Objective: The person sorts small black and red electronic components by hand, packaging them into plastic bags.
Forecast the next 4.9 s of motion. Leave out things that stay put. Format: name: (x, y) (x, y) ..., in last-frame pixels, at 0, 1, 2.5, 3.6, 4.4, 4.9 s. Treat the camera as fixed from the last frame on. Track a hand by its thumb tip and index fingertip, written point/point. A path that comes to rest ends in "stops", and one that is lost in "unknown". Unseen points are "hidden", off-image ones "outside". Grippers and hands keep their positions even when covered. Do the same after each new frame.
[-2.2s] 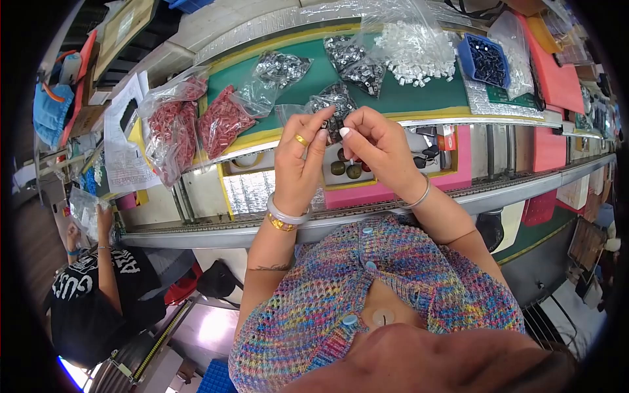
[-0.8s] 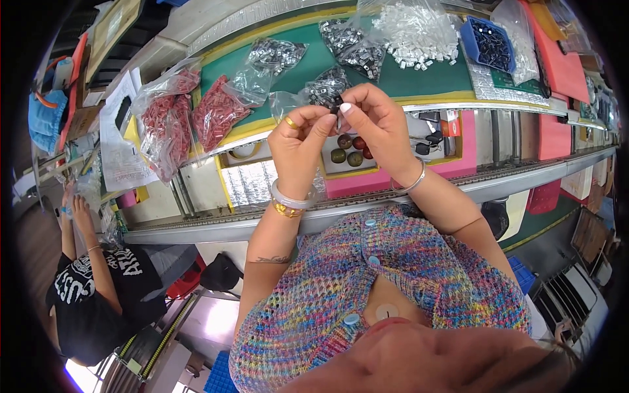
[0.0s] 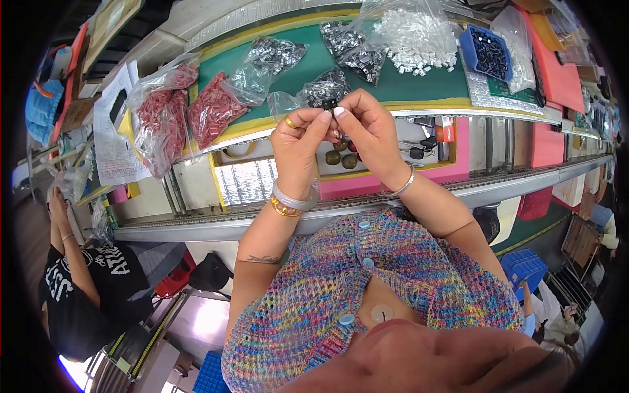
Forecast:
clear bag of black and silver components: (318, 91) (318, 91) (318, 91) (318, 91) (320, 115) (336, 118)
right hand: (341, 114)/(342, 116) (340, 116)/(341, 117) (340, 116)/(341, 118) (376, 79)/(372, 82) (348, 131)/(355, 121) (365, 130)/(370, 124)

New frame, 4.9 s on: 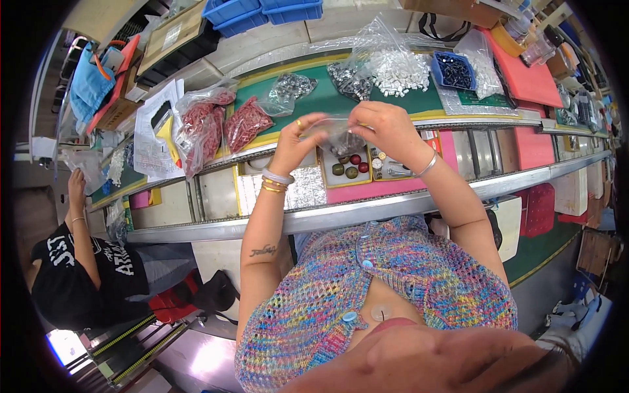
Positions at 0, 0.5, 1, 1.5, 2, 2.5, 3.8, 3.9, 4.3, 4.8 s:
clear bag of black and silver components: (340, 139) (336, 115) (335, 109) (334, 111) (335, 110) (362, 99) (397, 89) (397, 86) outside outside
large blue plastic bin: (291, 4) (291, 4) (291, 4) (291, 4) (291, 4) (291, 4) outside stops
left hand: (326, 133)/(328, 119) (316, 93)/(321, 97) (306, 95)/(305, 93) (310, 98)/(309, 96) (326, 92)/(326, 89) (293, 15)/outside outside outside (268, 33)/(267, 12) (244, 26)/(243, 23)
right hand: (358, 128)/(361, 123) (357, 101)/(360, 93) (365, 86)/(364, 85) (357, 93)/(358, 92) (344, 103)/(340, 90) (370, 102)/(363, 104) (409, 94)/(398, 96) (409, 91)/(398, 93) outside outside

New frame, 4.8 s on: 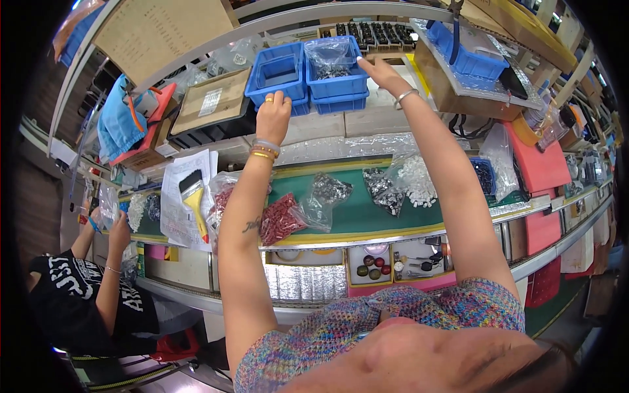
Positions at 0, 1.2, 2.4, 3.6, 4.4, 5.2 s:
large clear bag of black and silver components: (384, 189) (395, 129) (333, 57) stops
clear bag with few black components: (325, 196) (325, 196) (325, 158) (384, 199) (378, 190) (383, 189)
left hand: (286, 108)/(286, 105) (383, 138)/(377, 135) (326, 147)/(326, 145) (360, 205)/(354, 191) (384, 201)/(363, 177) (385, 202)/(367, 183)
right hand: (356, 60)/(370, 59) (382, 142)/(377, 126) (339, 171)/(336, 130) (403, 175)/(394, 172) (371, 170)/(383, 166) (398, 183)/(386, 159)

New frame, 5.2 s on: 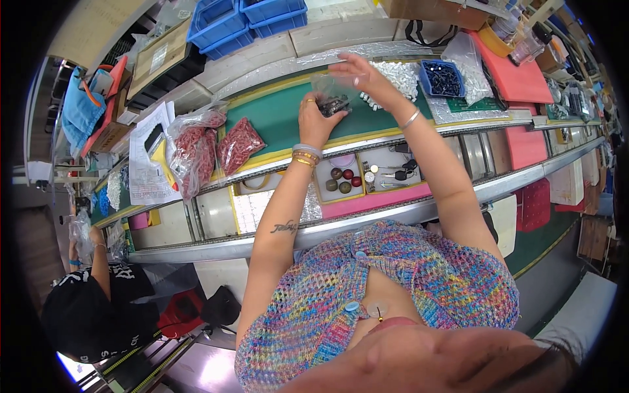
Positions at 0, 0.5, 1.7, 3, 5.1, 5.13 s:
clear bag with few black components: (333, 96) (333, 93) (353, 97) (460, 262) hidden hidden
pile of black and silver components: hidden hidden hidden (376, 135) (317, 95) (316, 95)
left hand: (344, 114)/(322, 98) (349, 115)/(309, 80) (322, 108)/(323, 107) (407, 169)/(409, 164) (214, 78)/(206, 74) (212, 63)/(204, 56)
right hand: (346, 86)/(333, 67) (335, 78)/(327, 80) (401, 92)/(397, 74) (463, 284)/(465, 288) (312, 105)/(312, 89) (312, 104)/(311, 88)

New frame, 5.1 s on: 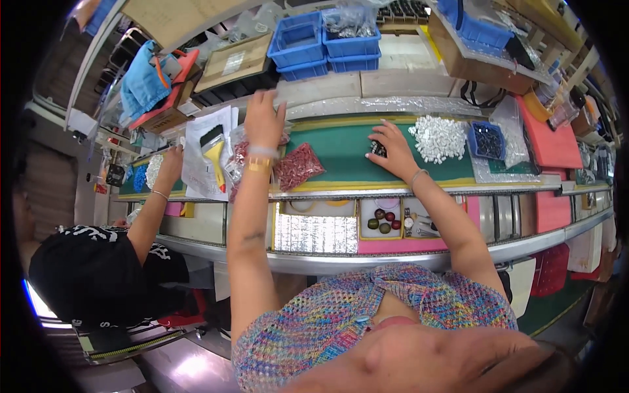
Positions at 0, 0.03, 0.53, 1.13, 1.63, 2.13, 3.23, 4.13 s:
large blue plastic bin: (297, 40) (297, 40) (286, 31) (315, 162) (317, 197) (338, 194) (345, 184) (151, 165)
small blue plastic bin: (297, 34) (297, 34) (286, 28) (320, 177) (320, 205) (264, 58) (300, 49) (300, 49)
left hand: (285, 110)/(277, 104) (285, 94)/(278, 85) (287, 63)/(283, 56) (322, 206)/(322, 181) (320, 183)/(315, 175) (255, 56)/(243, 60) (271, 76)/(263, 62) (188, 176)/(183, 170)
right hand: (373, 156)/(374, 141) (373, 156)/(374, 140) (375, 154)/(377, 142) (352, 188)/(345, 169) (358, 227)/(354, 184) (373, 224)/(366, 198) (379, 222)/(374, 193) (374, 223)/(366, 194)

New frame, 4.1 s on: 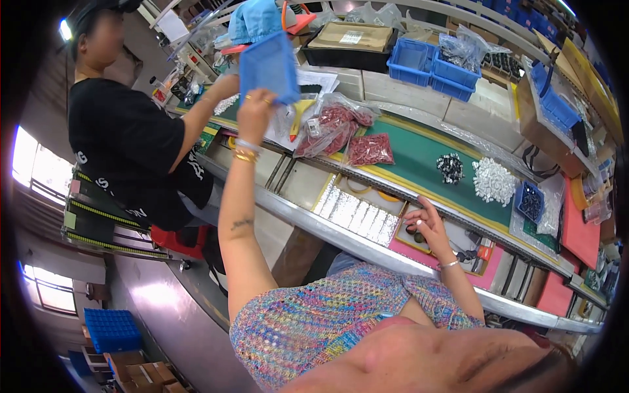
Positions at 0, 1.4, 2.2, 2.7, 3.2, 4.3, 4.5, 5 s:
small clear bag of red components: (371, 149) (371, 149) (408, 149) (383, 132) (423, 155) (413, 132) (412, 129) (406, 131)
large blue plastic bin: (268, 71) (271, 89) stops
left hand: (277, 107)/(277, 98) (362, 127)/(366, 124) (384, 132)/(384, 136) (399, 125)/(395, 135) (413, 117)/(403, 130) (420, 160)/(403, 116) (419, 156)/(397, 113) (417, 149)/(397, 116)
right hand: (418, 224)/(420, 198) (410, 227)/(407, 214) (426, 159)/(429, 150) (396, 146)/(402, 150) (450, 158)/(425, 148) (411, 113)/(420, 117) (405, 105)/(416, 104) (410, 105)/(406, 93)

